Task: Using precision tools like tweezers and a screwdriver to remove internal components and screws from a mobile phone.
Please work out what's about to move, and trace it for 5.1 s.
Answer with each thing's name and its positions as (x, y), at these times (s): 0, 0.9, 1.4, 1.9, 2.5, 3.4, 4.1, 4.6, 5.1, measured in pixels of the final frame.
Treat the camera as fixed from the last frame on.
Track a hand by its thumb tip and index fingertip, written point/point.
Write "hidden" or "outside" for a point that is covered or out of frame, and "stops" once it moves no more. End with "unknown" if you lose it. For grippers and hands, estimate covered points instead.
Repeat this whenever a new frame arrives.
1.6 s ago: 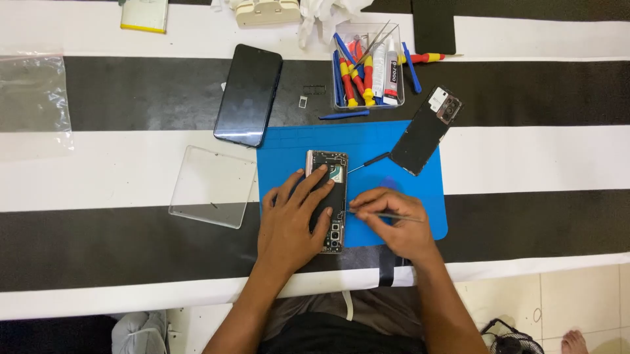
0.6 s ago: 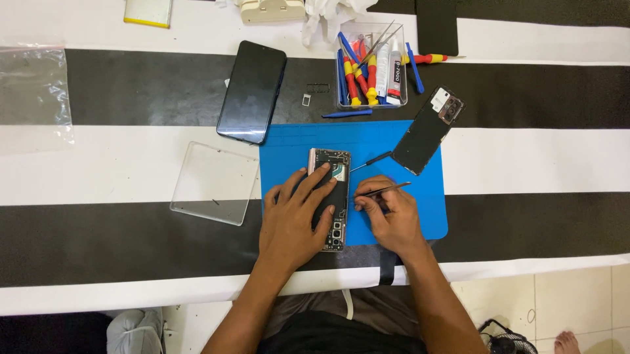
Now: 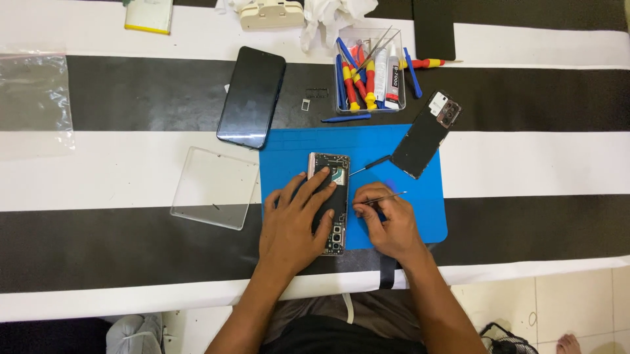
dark metal tweezers: (380, 199) (371, 200) (372, 199) (372, 199) (370, 200) (368, 157) (376, 156) (376, 151) (368, 146)
right hand: (359, 198)/(354, 203) (353, 207)/(352, 213) (354, 205)/(349, 205) (354, 205)/(354, 211) (350, 210)/(352, 216) (350, 170)/(351, 173) (355, 164)/(358, 171) (355, 160)/(357, 167) (352, 155)/(351, 160)

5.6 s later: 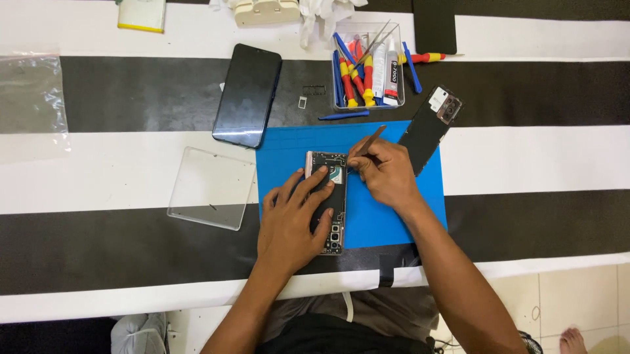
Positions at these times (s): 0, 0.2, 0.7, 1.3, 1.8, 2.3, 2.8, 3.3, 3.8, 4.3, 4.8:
dark metal tweezers: (366, 146) (366, 146) (366, 146) (361, 155) (366, 158) (386, 165) (385, 167) (385, 166) (386, 165) (385, 167) (382, 157)
right hand: (350, 151)/(350, 160) (348, 155)/(351, 165) (348, 157)/(352, 169) (341, 163)/(351, 174) (344, 163)/(360, 179) (362, 171)/(359, 169) (358, 171)/(355, 171) (359, 170)/(357, 166) (362, 169)/(359, 168) (360, 171)/(357, 164) (358, 168)/(353, 167)

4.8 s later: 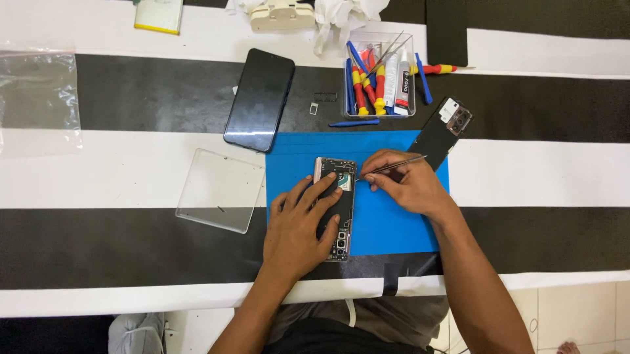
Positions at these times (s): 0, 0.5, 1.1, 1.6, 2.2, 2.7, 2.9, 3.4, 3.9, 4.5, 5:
dark metal tweezers: (392, 166) (391, 167) (394, 165) (392, 169) (394, 168) (394, 168) (395, 166) (398, 163) (405, 158) (391, 173) (393, 167)
left hand: (337, 217)/(341, 193) (336, 217)/(340, 192) (336, 217)/(340, 192) (336, 217)/(340, 192) (337, 217)/(341, 191) (335, 217)/(341, 191) (339, 213)/(341, 189) (353, 172)/(351, 176) (324, 159)/(330, 169) (339, 162)/(340, 155) (339, 162)/(336, 161)
right hand: (367, 176)/(362, 175) (366, 172)/(362, 175) (370, 173)/(366, 174) (367, 176)/(363, 172) (368, 174)/(365, 176) (370, 175)/(368, 175) (370, 176)/(367, 174) (372, 172)/(368, 169) (379, 165)/(376, 160) (365, 173)/(362, 173) (367, 170)/(362, 174)

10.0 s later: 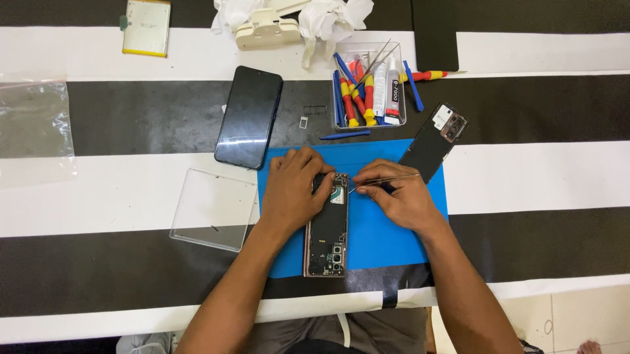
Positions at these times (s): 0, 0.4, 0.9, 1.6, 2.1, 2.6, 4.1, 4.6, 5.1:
left hand: (331, 174)/(328, 175) (332, 172)/(329, 173) (331, 172)/(328, 173) (330, 172)/(328, 173) (331, 172)/(328, 173) (345, 185)/(343, 180) (317, 167)/(321, 157) (318, 162)/(319, 160) (336, 177)/(340, 170)

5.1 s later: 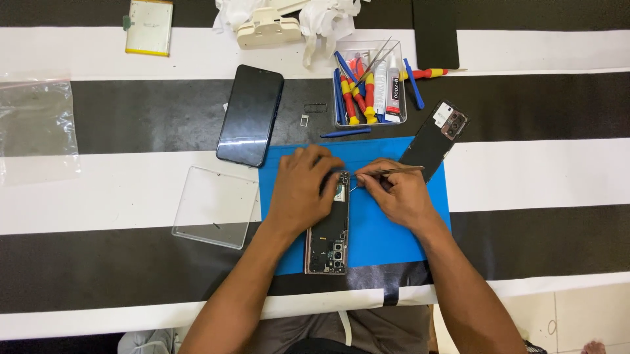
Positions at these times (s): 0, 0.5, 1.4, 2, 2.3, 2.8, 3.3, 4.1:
left hand: (337, 175)/(341, 168) (347, 175)/(349, 174) (317, 160)/(317, 149) (330, 169)/(335, 164) stops

